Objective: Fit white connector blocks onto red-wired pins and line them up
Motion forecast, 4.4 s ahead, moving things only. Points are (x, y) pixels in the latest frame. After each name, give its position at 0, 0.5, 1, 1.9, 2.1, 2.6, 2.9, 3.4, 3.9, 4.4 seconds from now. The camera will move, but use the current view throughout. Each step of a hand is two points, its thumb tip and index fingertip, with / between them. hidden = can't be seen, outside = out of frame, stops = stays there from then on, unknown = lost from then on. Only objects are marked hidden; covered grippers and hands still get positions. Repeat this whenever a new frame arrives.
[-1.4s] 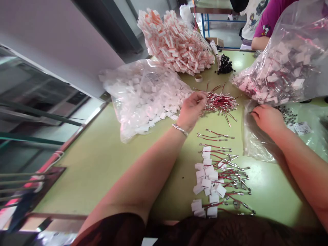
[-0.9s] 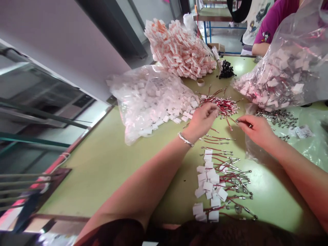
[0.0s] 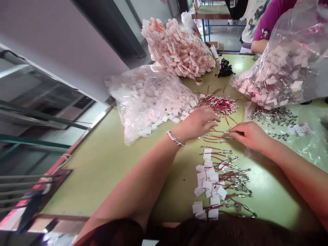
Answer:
white connector block: hidden hidden hidden hidden hidden hidden hidden hidden (170, 117) (201, 141)
red wire with metal pins: (216, 149) (216, 149) (216, 149) hidden hidden hidden hidden (213, 137) (217, 136) (216, 143)
red wire with metal pins: hidden (213, 106) (221, 118) (227, 129) (225, 129) (216, 130) stops
small metal sleeve: hidden hidden (238, 118) (231, 129) (229, 129) (230, 130) (231, 131) hidden hidden hidden
left hand: (220, 126)/(220, 127) (214, 108)/(213, 110) (221, 119)/(222, 125) (224, 130)/(223, 135) (224, 131)/(223, 133) (203, 149)/(201, 148) (202, 149)/(201, 153) (174, 119)/(181, 117) (173, 124)/(182, 118) (206, 137)/(210, 131)
right hand: (229, 135)/(228, 138) (255, 117)/(253, 114) (242, 120)/(237, 120) (233, 133)/(231, 136) (231, 132)/(229, 135) (236, 130)/(234, 128) (217, 148)/(217, 150) (224, 136)/(222, 138) (224, 136)/(223, 138) (217, 145)/(217, 149)

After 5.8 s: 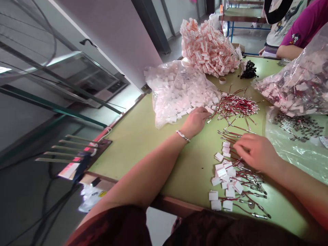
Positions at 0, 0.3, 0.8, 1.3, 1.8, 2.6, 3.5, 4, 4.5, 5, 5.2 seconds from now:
white connector block: hidden hidden (221, 129) (226, 139) (226, 146) stops
white connector block: (210, 110) (210, 110) (210, 110) (210, 110) (210, 110) hidden (219, 125) (227, 131) (220, 128) (225, 133) (226, 133)
red wire with metal pins: hidden (230, 139) (235, 135) (235, 138) (234, 149) hidden (241, 151) (241, 151) hidden hidden hidden
red wire with metal pins: hidden hidden hidden hidden hidden (224, 134) (234, 134) (237, 134) (232, 132) (234, 138) (234, 136)
left hand: (208, 116)/(212, 116) (206, 118)/(211, 117) (223, 134)/(220, 127) (228, 142)/(224, 137) (217, 163)/(221, 156) (211, 112)/(214, 111) (222, 130)/(222, 126) (229, 134)/(229, 128) (228, 130)/(228, 126) stops
right hand: (234, 148)/(234, 153) (233, 141)/(233, 142) (238, 138)/(237, 140) (240, 140)/(238, 144) (235, 163)/(239, 168) (228, 135)/(229, 137) (238, 135)/(240, 144) (239, 135)/(240, 143) (238, 137)/(240, 142) stops

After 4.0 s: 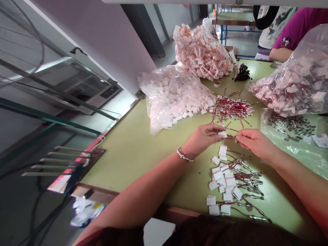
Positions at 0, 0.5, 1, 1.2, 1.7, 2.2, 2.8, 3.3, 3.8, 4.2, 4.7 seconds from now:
white connector block: (222, 135) (216, 131) (221, 136) (222, 137) (226, 144) (222, 149) stops
white connector block: hidden hidden hidden hidden hidden hidden (187, 116) (218, 131) (220, 133) (220, 133) (225, 137)
red wire with metal pins: (232, 137) (227, 135) (229, 140) (229, 139) (232, 142) (236, 152) (236, 152) hidden hidden hidden hidden
red wire with metal pins: hidden hidden hidden hidden hidden (227, 138) (233, 134) (226, 139) (226, 141) (226, 141) (231, 138)
left hand: (225, 138)/(225, 131) (223, 133)/(223, 129) (224, 132)/(224, 132) (223, 133)/(224, 132) (232, 143)/(226, 143) (190, 112)/(189, 110) (190, 117)/(192, 114) (218, 130)/(220, 125) (220, 130)/(221, 131) (219, 130)/(222, 129) (224, 138)/(227, 133)
right hand: (234, 137)/(235, 145) (233, 140)/(235, 145) (232, 143)/(233, 149) (233, 141)/(234, 147) (232, 144)/(233, 150) (229, 144)/(230, 151) (234, 132)/(234, 135) (228, 142)/(227, 145) (227, 144)/(230, 151) (228, 143)/(231, 151) (230, 141)/(235, 148)

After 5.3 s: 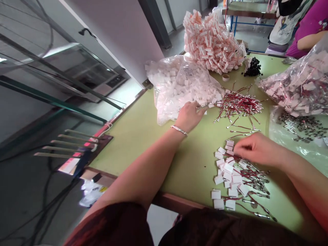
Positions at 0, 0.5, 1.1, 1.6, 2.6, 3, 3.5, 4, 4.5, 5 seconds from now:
white connector block: (204, 111) (209, 114) (229, 130) (233, 137) (232, 144) stops
white connector block: hidden hidden hidden hidden (226, 129) (228, 132) (231, 136) (226, 128) (230, 136) (228, 132)
red wire with metal pins: (243, 133) (238, 133) (238, 133) (238, 136) (243, 148) hidden hidden hidden hidden hidden
red wire with metal pins: hidden hidden hidden hidden (237, 131) (236, 133) (236, 136) (236, 132) (243, 146) (237, 136)
left hand: (207, 109)/(202, 108) (212, 116)/(213, 111) (231, 132)/(230, 127) (235, 137)/(236, 134) (228, 129)/(230, 124) (230, 131)/(230, 131) (233, 136)/(233, 135) (227, 128)/(229, 127) (231, 136)/(233, 135) (229, 131)/(232, 130)
right hand: (235, 151)/(236, 156) (239, 134)/(238, 136) (238, 136)/(244, 146) (235, 137)/(240, 146) (241, 133)/(240, 135) (241, 134)/(239, 138) (239, 136)/(238, 139) (239, 134)/(241, 141) (238, 143)/(241, 147) (240, 137)/(243, 143)

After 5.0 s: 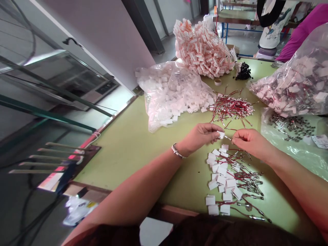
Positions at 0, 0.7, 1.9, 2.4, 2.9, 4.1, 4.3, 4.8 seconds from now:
white connector block: (221, 135) (225, 140) (224, 148) (225, 148) (225, 148) hidden hidden hidden
white connector block: hidden hidden hidden hidden (216, 129) (225, 145) (225, 143) (221, 137)
red wire with metal pins: (230, 139) (230, 140) (232, 152) (239, 151) hidden hidden hidden hidden
red wire with metal pins: (233, 130) (233, 130) (233, 130) (233, 130) (228, 134) (230, 143) (229, 141) (227, 136)
left hand: (221, 135)/(224, 133) (226, 140)/(226, 139) (202, 110)/(205, 110) (198, 119)/(202, 115) (219, 131)/(219, 127) (229, 143)/(227, 144) (228, 141)/(227, 142) (225, 135)/(222, 136)
right hand: (231, 140)/(235, 146) (232, 141)/(232, 144) (227, 151)/(230, 157) (236, 131)/(236, 133) (232, 137)/(231, 140) (233, 145)/(232, 149) (233, 144)/(233, 148) (239, 126)/(238, 134)

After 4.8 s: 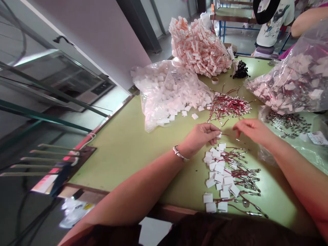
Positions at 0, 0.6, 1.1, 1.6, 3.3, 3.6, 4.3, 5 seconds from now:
white connector block: (218, 135) (225, 147) (225, 147) (225, 147) (225, 147) (225, 147) (225, 147) hidden
white connector block: (195, 116) (195, 116) (195, 117) (198, 120) (219, 130) hidden hidden hidden
red wire with metal pins: (225, 135) (238, 150) (238, 150) (238, 150) (238, 150) (238, 150) hidden hidden
red wire with metal pins: (238, 132) (243, 123) (224, 131) (228, 129) (229, 134) (231, 137) (234, 132) (234, 141)
small metal sleeve: hidden hidden hidden hidden hidden hidden (237, 131) (237, 141)
left hand: (222, 133)/(219, 135) (219, 138)/(217, 143) (194, 115)/(198, 114) (206, 122)/(208, 122) (222, 133)/(223, 130) (229, 135)/(229, 136) (234, 132)/(235, 137) (234, 141)/(234, 145)
right hand: (236, 125)/(235, 133) (242, 119)/(241, 123) (230, 131)/(228, 133) (231, 132)/(230, 133) (270, 116)/(267, 119) unknown

